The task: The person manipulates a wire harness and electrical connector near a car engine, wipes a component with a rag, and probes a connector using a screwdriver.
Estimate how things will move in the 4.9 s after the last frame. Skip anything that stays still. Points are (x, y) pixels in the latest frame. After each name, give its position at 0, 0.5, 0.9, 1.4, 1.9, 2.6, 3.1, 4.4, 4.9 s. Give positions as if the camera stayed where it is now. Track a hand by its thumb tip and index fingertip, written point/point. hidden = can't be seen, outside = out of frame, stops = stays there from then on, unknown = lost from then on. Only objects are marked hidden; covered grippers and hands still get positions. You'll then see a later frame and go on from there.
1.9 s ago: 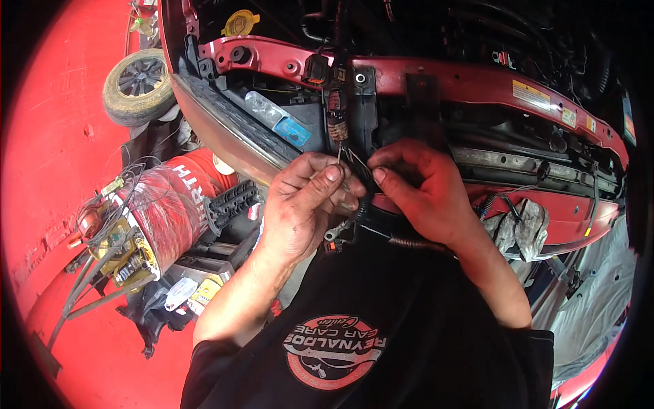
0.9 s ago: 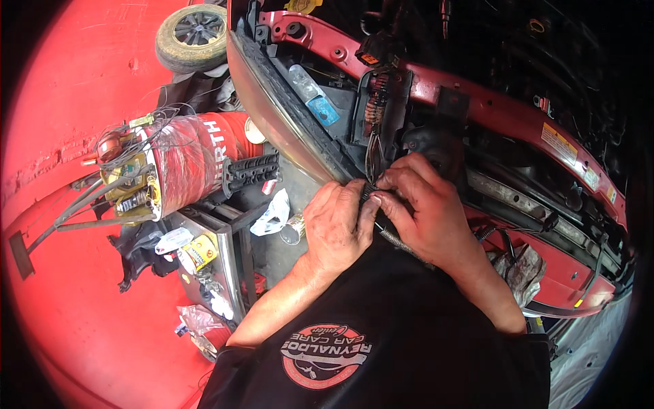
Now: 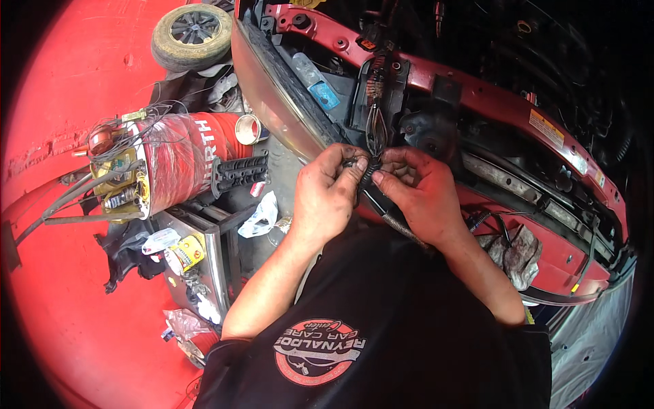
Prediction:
black wire harness with connectors: (370, 169) (371, 168) (375, 174) (380, 179) (386, 177) (369, 188) (393, 190) (407, 171) (391, 177)
left hand: (362, 162)/(359, 159) (361, 176)/(357, 159) (378, 189)/(369, 159) (378, 175)/(374, 165) (379, 161)/(383, 161) (364, 154)/(379, 164) (393, 169)/(401, 187) (268, 205)/(265, 205) (226, 189)/(214, 179)
right hand: (376, 176)/(379, 162) (374, 184)/(384, 175) (383, 188)/(393, 179) (379, 227)/(389, 196) (378, 225)/(394, 185) (379, 222)/(386, 218) (391, 231)/(399, 215) (396, 190)/(410, 157) (379, 185)/(384, 170)

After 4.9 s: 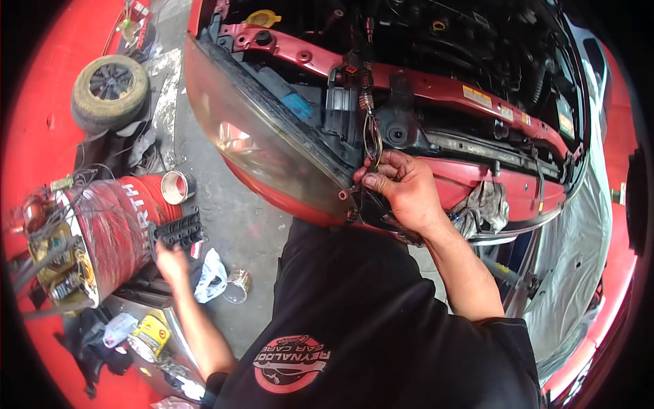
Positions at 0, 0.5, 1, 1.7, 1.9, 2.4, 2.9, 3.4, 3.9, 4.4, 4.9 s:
black wire harness with connectors: (372, 169) (375, 165) (395, 142) (397, 152) (394, 153) (395, 139) (380, 148) (372, 165) (382, 158) (387, 154) (388, 162)
left hand: (176, 248)/(161, 240) (375, 141)/(369, 141) (377, 104)/(379, 98) (381, 112)/(378, 109) (378, 119)/(376, 116) (387, 146)/(391, 117) (366, 157)/(372, 155) (360, 198)/(364, 194) (244, 239)/(238, 213) (381, 118)/(354, 101) (374, 123)/(371, 124)
right hand: (364, 178)/(362, 166) (378, 166)/(370, 159) (395, 110)/(386, 101) (398, 101)/(405, 121) (394, 106)/(403, 125) (397, 100)/(396, 121) (384, 111)/(381, 127) (381, 111)/(378, 130) (390, 102)/(388, 121) (386, 105)/(384, 123) (386, 111)/(397, 133)

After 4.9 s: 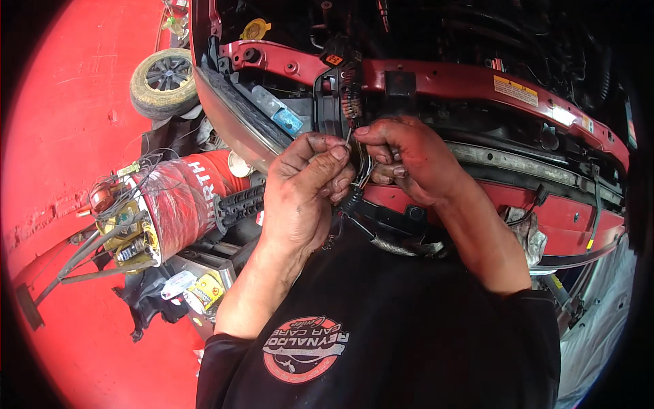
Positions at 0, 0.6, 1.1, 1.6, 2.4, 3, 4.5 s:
black wire harness with connectors: (358, 189) (358, 189) (355, 180) (375, 164) (374, 185) (379, 178) (370, 181)
left hand: (338, 148)/(341, 147) (336, 154)/(339, 149) (366, 194)/(346, 171) (377, 173)/(362, 156) (351, 163)/(360, 158) (325, 155)/(359, 163) (334, 148)/(344, 145)
right hand: (363, 127)/(379, 152) (370, 134)/(384, 155) (356, 131)/(366, 152) (402, 96)/(401, 123) (382, 103)/(387, 127) (389, 94)/(405, 122) (377, 149)/(370, 145)

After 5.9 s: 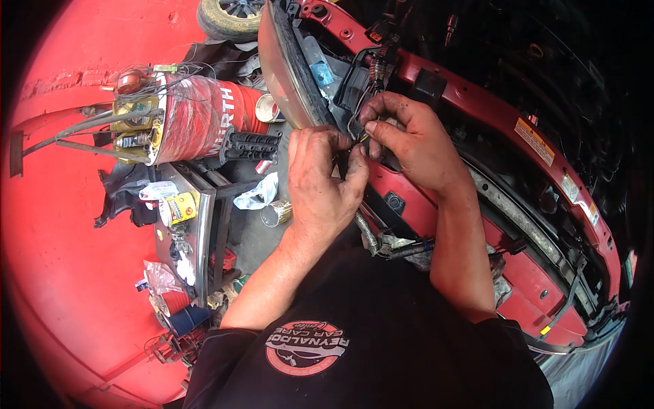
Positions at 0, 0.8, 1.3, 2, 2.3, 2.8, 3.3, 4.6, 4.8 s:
black wire harness with connectors: (353, 151) (357, 150) (356, 155) (359, 158) (347, 141) (355, 130) (351, 133) (358, 221) (357, 219)
left hand: (351, 150)/(342, 145) (352, 149)/(344, 149) (347, 149)/(344, 150) (352, 158)/(344, 157) (359, 138)/(341, 122) (350, 131)/(342, 129) (342, 116)/(347, 116) (356, 120)/(358, 120) (357, 121)/(360, 123)
right hand: (369, 126)/(365, 125) (379, 126)/(370, 129) (379, 123)/(369, 132) (381, 122)/(370, 134) (371, 104)/(372, 88) (372, 110)/(382, 95) (367, 105)/(375, 94) (532, 272)/(527, 247) (534, 273)/(529, 247)

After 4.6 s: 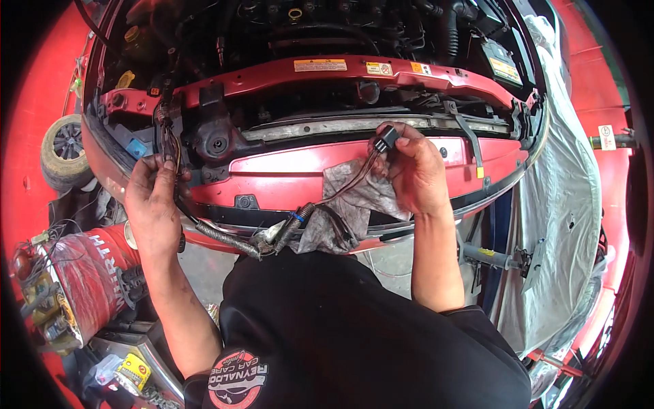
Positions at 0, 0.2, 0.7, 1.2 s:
black wire harness with connectors: (220, 235) (218, 233) (210, 230) (211, 224)
left hand: (169, 160)/(172, 161) (171, 160)/(175, 162) (158, 154)/(163, 154) (154, 150)/(160, 151)
right hand: (402, 140)/(380, 131) (405, 137)/(381, 130) (413, 135)/(393, 124) (425, 133)/(401, 117)

